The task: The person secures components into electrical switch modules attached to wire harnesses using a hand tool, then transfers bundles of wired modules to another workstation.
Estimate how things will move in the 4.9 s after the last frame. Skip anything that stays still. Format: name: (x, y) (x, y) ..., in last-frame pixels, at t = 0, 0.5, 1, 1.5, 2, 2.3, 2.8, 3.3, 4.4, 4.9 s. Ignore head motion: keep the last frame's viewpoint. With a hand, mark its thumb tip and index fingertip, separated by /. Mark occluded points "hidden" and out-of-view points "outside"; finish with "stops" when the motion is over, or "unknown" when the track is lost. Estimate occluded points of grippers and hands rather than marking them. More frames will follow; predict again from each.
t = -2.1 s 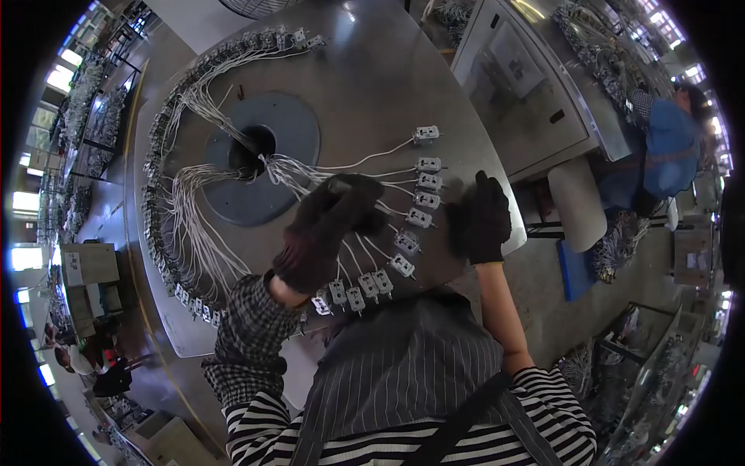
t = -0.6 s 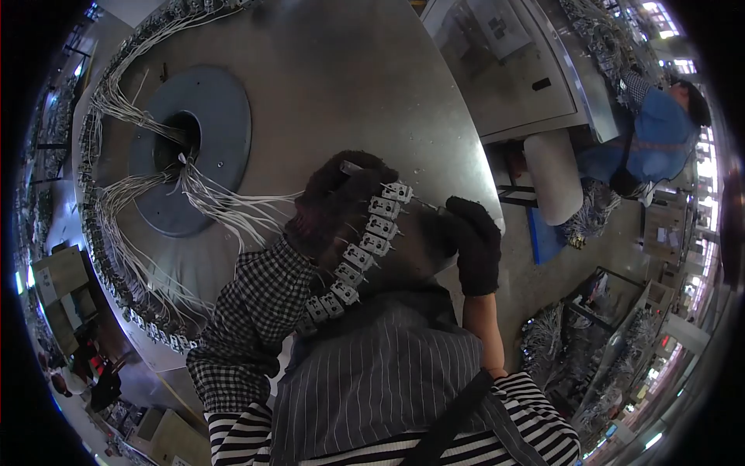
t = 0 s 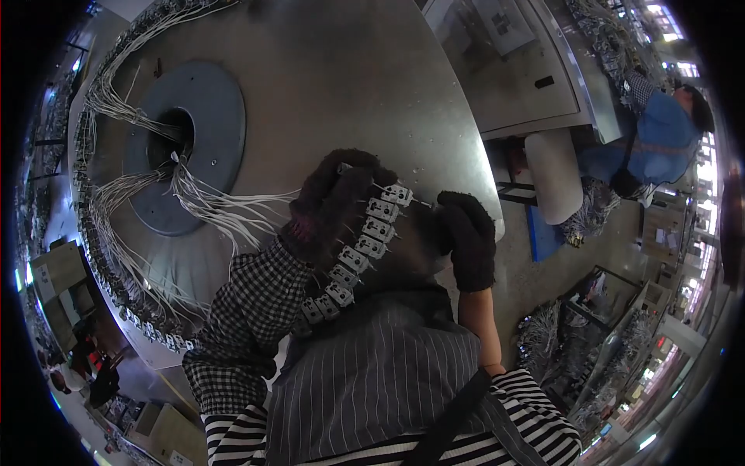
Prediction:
thin metal-tipped hand tool: (434, 207) (435, 207) (439, 208) (440, 209) (437, 208) (438, 215) (424, 229) (425, 231) (439, 204) (428, 225)
dark-handled pin tool: (352, 172) (354, 174) (363, 183) (356, 173) (354, 173) (341, 191) (339, 193) (349, 197) (328, 178) (348, 190)
wired switch module: (397, 195) (398, 195) (405, 198) (405, 197) (402, 198) (396, 193) (388, 127) stops
wired switch module: (382, 210) (382, 210) (382, 210) (382, 210) (382, 210) (382, 210) (382, 217) (385, 220) (381, 166) (381, 166)
wired switch module: (378, 230) (378, 230) (378, 230) (378, 230) (378, 230) (378, 230) (378, 230) (378, 230) (379, 198) (384, 213)
left hand: (357, 173)/(373, 162) (356, 174)/(375, 165) (372, 183)/(385, 178) (360, 171)/(375, 168) (354, 171)/(375, 170) (347, 199)/(363, 186) (347, 203)/(362, 186) (361, 202)/(373, 191) (330, 180)/(352, 168) (348, 191)/(367, 185)
right hand: (450, 212)/(445, 199) (445, 212)/(441, 197) (451, 211)/(445, 201) (447, 217)/(448, 202) (446, 215)/(443, 202) (450, 226)/(450, 212) (427, 247)/(430, 229) (432, 244)/(432, 230) (448, 216)/(451, 199) (435, 236)/(437, 220)

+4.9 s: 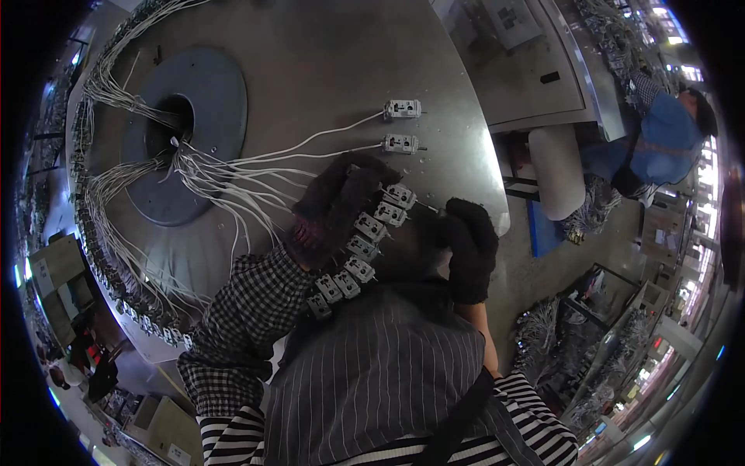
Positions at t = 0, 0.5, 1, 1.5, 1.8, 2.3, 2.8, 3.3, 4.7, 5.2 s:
thin metal-tipped hand tool: (440, 212) (434, 217) (435, 216) (435, 217) (434, 218) (436, 216) (436, 217) (443, 181) (435, 210) (437, 211)
dark-handled pin tool: (361, 174) (356, 177) (360, 180) (356, 173) (360, 178) (365, 183) (359, 176) (359, 144) (361, 184) (362, 178)
wired switch module: (400, 196) (400, 200) (400, 201) (400, 203) (401, 203) (401, 204) (400, 206) (406, 169) (408, 131) (408, 131)
wired switch module: (390, 214) (390, 214) (390, 214) (390, 214) (390, 214) (390, 214) (390, 214) (390, 214) (400, 202) (402, 203)
left hand: (362, 174)/(380, 169) (356, 171)/(377, 168) (364, 180)/(382, 175) (358, 170)/(378, 171) (364, 181)/(383, 175) (370, 185)/(385, 182) (361, 175)/(380, 174) (367, 145)/(387, 139) (369, 187)/(384, 176) (364, 181)/(380, 174)
right hand: (447, 224)/(449, 208) (445, 225)/(443, 212) (441, 224)/(440, 211) (444, 224)/(441, 212) (446, 224)/(443, 211) (449, 222)/(443, 213) (448, 226)/(444, 214) (450, 194)/(452, 177) (445, 218)/(440, 203) (451, 215)/(443, 205)

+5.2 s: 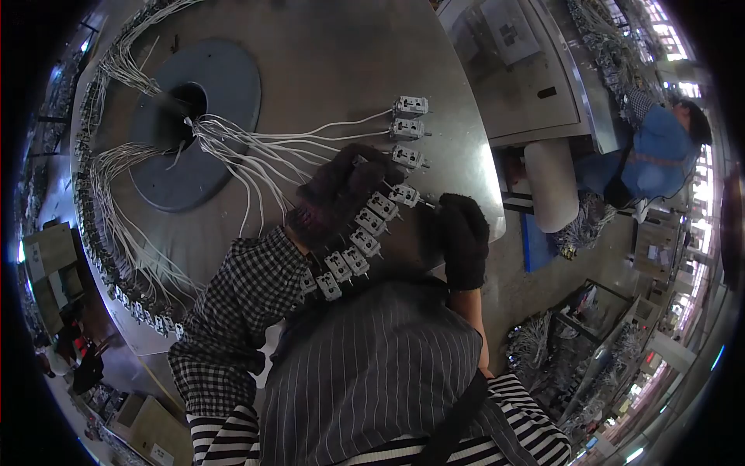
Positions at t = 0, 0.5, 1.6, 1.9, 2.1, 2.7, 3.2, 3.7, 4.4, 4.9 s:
thin metal-tipped hand tool: (435, 207) (446, 174) (432, 210) (432, 213) (432, 212) (431, 214) (431, 216) (442, 176) (431, 204) (424, 219)
dark-handled pin tool: (368, 167) (376, 130) (363, 160) (366, 165) (366, 164) (363, 161) (363, 161) (372, 123) (358, 168) (362, 171)
wired switch module: (404, 195) (409, 155) (416, 127) stops
wired switch module: (382, 206) (382, 206) (398, 191) (401, 194) (400, 194) (397, 197) (398, 198) (409, 160) stops
wired switch module: (370, 221) (370, 221) (370, 221) (370, 221) (370, 221) (370, 221) (370, 221) (370, 221) (395, 179) (393, 197)
left hand: (370, 168)/(384, 164) (380, 138)/(388, 124) (365, 159)/(382, 157) (367, 165)/(383, 164) (369, 166)/(386, 165) (369, 167)/(381, 162) (365, 163)/(377, 161) (390, 142)/(391, 120) (365, 166)/(379, 160) (363, 170)/(382, 171)
right hand: (450, 210)/(441, 202) (456, 185)/(452, 172) (440, 222)/(439, 207) (436, 224)/(435, 210) (434, 228)/(433, 211) (440, 222)/(439, 211) (439, 223)/(436, 213) (454, 186)/(452, 174) (439, 216)/(442, 201) (431, 226)/(429, 216)

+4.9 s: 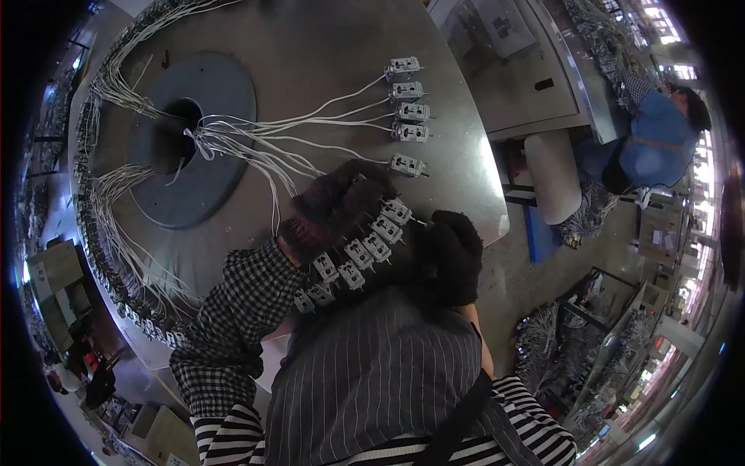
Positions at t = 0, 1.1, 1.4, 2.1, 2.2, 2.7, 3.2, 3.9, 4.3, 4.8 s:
thin metal-tipped hand tool: (428, 225) hidden hidden hidden hidden hidden (438, 195) (437, 198) (441, 218) (442, 235)
dark-handled pin tool: (364, 184) hidden hidden hidden hidden hidden (374, 157) (375, 157) (361, 179) (379, 189)
wired switch module: (397, 212) hidden hidden (394, 236) (393, 234) (413, 184) (423, 188) (431, 188) (457, 181) (457, 181)
wired switch module: (387, 230) (387, 230) (387, 230) (387, 230) (387, 230) (387, 230) (387, 230) (387, 230) (434, 201) (438, 217)
left hand: (365, 184)/(384, 182) (365, 184)/(394, 194) (377, 192)/(404, 187) (374, 191)/(392, 185) (365, 185)/(389, 185) (385, 173)/(388, 143) (376, 145)/(390, 151) (378, 148)/(392, 155) (359, 169)/(384, 171) (381, 179)/(395, 183)
right hand: (435, 232)/(433, 221) (426, 236)/(435, 229) (425, 236)/(434, 232) (439, 240)/(437, 231) (440, 236)/(437, 227) (445, 199)/(445, 188) (448, 202)/(446, 190) (445, 207)/(444, 196) (448, 230)/(450, 218) (452, 247)/(450, 235)

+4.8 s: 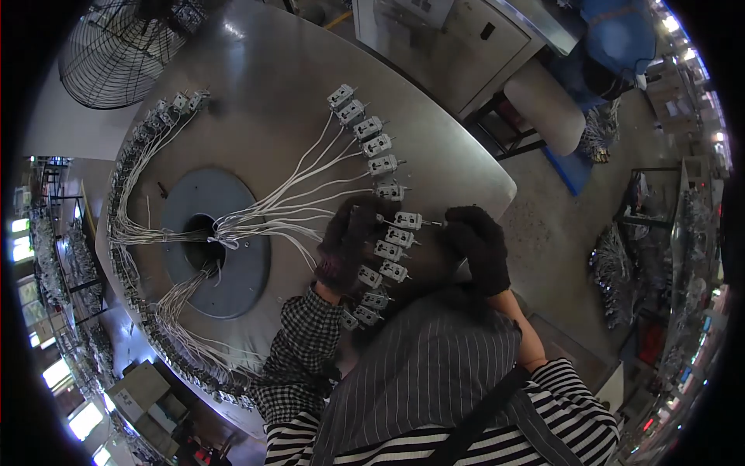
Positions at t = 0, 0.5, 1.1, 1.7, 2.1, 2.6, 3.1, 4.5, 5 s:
wired switch module: (407, 220) (408, 222) (413, 224) (414, 224) (412, 216) (399, 180) stops
wired switch module: (399, 238) (399, 238) (399, 238) (399, 238) (399, 238) (403, 214) (411, 218) (422, 227) (400, 219)
left hand: (361, 208)/(379, 202) (362, 203)/(383, 201) (373, 202)/(386, 202) (370, 200)/(386, 201) (362, 192)/(382, 191) (356, 207)/(371, 201) (375, 213)/(387, 193) (376, 208)/(403, 209) (360, 170)/(373, 172)
right hand: (454, 230)/(451, 219) (448, 251)/(449, 235) (454, 248)/(451, 233) (461, 240)/(455, 232) (455, 234)/(456, 221) (454, 233)/(453, 217) (452, 241)/(452, 225) (448, 231)/(453, 215) (449, 235)/(446, 221)

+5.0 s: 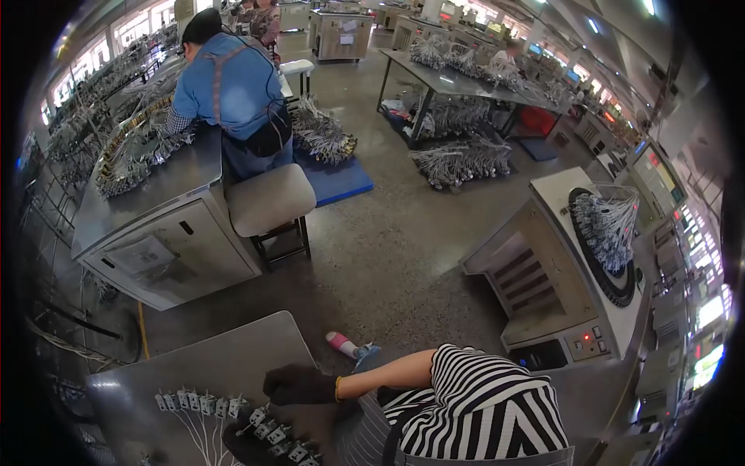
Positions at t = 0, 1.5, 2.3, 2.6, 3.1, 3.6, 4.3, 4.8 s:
wired switch module: (258, 416) hidden (239, 409) stops
left hand: (224, 415)/(230, 407) (238, 345)/(251, 337) (233, 442)/(231, 429) (252, 439)/(232, 432) (252, 438)/(236, 433) (227, 448)/(232, 435) (232, 447)/(234, 433) (221, 400)/(238, 393)

